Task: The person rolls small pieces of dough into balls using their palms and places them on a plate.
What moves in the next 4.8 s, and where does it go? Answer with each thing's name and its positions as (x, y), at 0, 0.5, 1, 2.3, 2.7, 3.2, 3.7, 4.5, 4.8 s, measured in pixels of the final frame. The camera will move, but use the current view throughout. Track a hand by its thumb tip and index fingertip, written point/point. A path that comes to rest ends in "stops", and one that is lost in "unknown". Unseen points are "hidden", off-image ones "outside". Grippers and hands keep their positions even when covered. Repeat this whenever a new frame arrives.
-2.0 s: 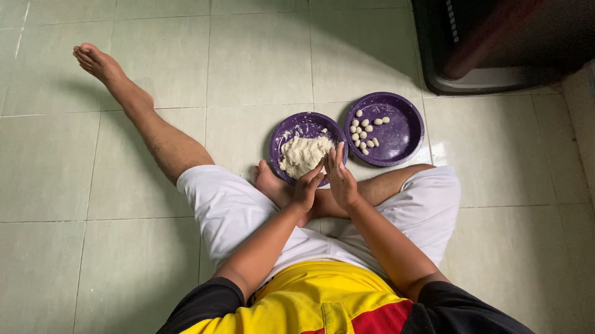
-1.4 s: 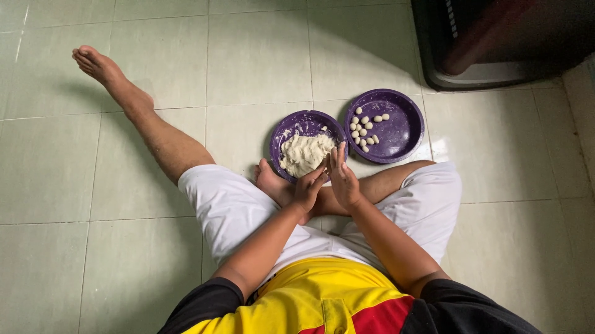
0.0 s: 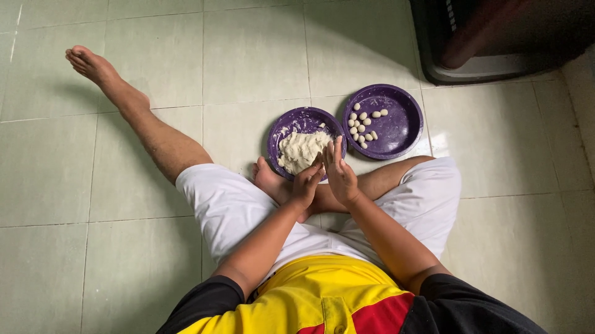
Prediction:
left hand: (324, 169)/(322, 156) (323, 166)/(321, 154) (316, 165)/(319, 151) stops
right hand: (342, 160)/(340, 136) (343, 157)/(339, 134) (361, 144)/(349, 125) (326, 150)/(331, 136) (325, 149)/(329, 140) (325, 150)/(327, 139) (318, 154)/(321, 143) stops

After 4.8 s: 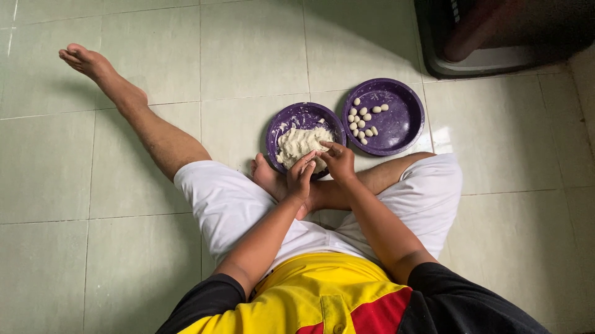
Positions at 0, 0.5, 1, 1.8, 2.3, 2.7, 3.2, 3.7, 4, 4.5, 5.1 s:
small piece of dough: (322, 152) (320, 151) (323, 151) (310, 144) (313, 141) hidden hidden hidden hidden (323, 103) (316, 141)
left hand: (314, 161)/(315, 149) (314, 161)/(314, 149) (312, 163)/(311, 150) (309, 162)/(304, 146) (319, 164)/(306, 142) (318, 157)/(307, 136) (313, 133)/(311, 115) (309, 136)/(304, 122) (305, 132)/(302, 122) (291, 133)/(273, 113) (314, 163)/(297, 133)
right hand: (318, 153)/(323, 141) (316, 152)/(320, 139) (325, 146)/(324, 138) (315, 143)/(313, 129) (313, 139)/(310, 148) (309, 129)/(311, 147) (310, 133)/(300, 138) (312, 130)/(301, 127) (311, 128)/(301, 122) (323, 105)/(318, 94) (318, 151)/(313, 138)

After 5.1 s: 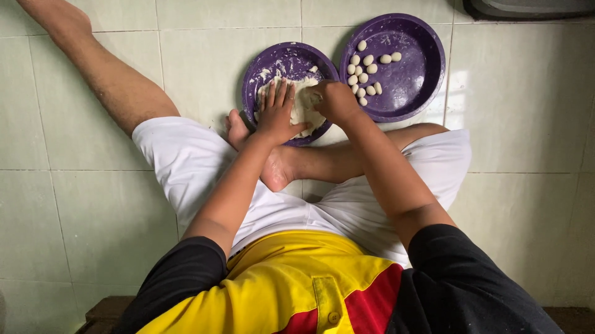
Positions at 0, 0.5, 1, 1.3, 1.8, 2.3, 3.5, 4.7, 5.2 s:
small piece of dough: (313, 96) (311, 93) (320, 90) (317, 97) (319, 97) (316, 106) (312, 95) (307, 107) (306, 122)
left hand: (310, 122)/(291, 85) (310, 122)/(289, 84) (308, 122)/(290, 85) (308, 123)/(290, 85) (310, 122)/(290, 85) (309, 122)/(290, 85) (309, 103)/(309, 92) (305, 103)/(304, 97) (305, 124)/(303, 111)
right hand: (315, 109)/(310, 93) (313, 100)/(307, 96) (323, 97)/(317, 90) (320, 106)/(315, 98) (319, 107)/(319, 97) (324, 113)/(318, 106) (318, 97)/(317, 88) (310, 112)/(307, 103) (314, 125)/(311, 115)

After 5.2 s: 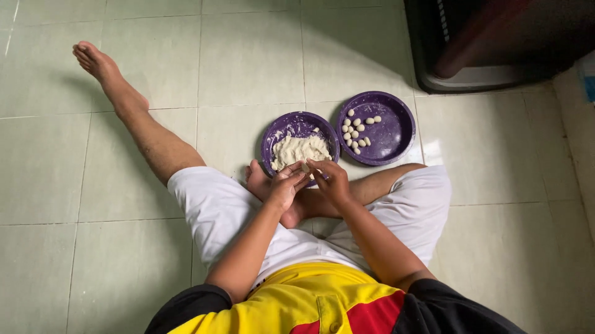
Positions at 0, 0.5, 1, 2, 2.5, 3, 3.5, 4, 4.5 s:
small piece of dough: (305, 168) (305, 177) (307, 177) (298, 179) (301, 177) stops
left hand: (304, 171)/(302, 161) (303, 176)/(303, 169) (304, 174)/(304, 168) (296, 173)/(294, 168) (300, 174)/(297, 165) (299, 172)/(297, 168) (298, 171)/(298, 169) (298, 171)/(297, 173) (299, 171)/(299, 167)
right hand: (312, 170)/(309, 161) (311, 179)/(308, 174) (310, 180)/(306, 179) (304, 183)/(300, 180) (305, 180)/(304, 165) (304, 180)/(302, 170) stops

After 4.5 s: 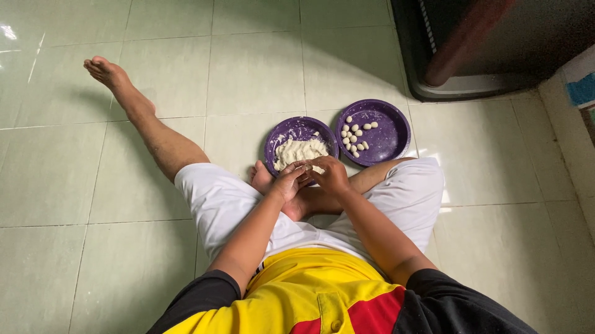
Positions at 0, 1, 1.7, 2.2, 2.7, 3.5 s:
small piece of dough: (309, 168) (306, 167) (304, 168) (310, 162) (299, 175) hidden
left hand: (306, 164)/(305, 161) (303, 161)/(300, 167) (304, 165)/(300, 164) (288, 153)/(304, 157) (271, 159)/(290, 154) (264, 129)/(274, 110)
right hand: (310, 172)/(310, 163) (308, 170)/(310, 163) (306, 174)/(308, 164) (310, 167)/(313, 162) (293, 187)/(296, 183) (337, 122)/(335, 95)

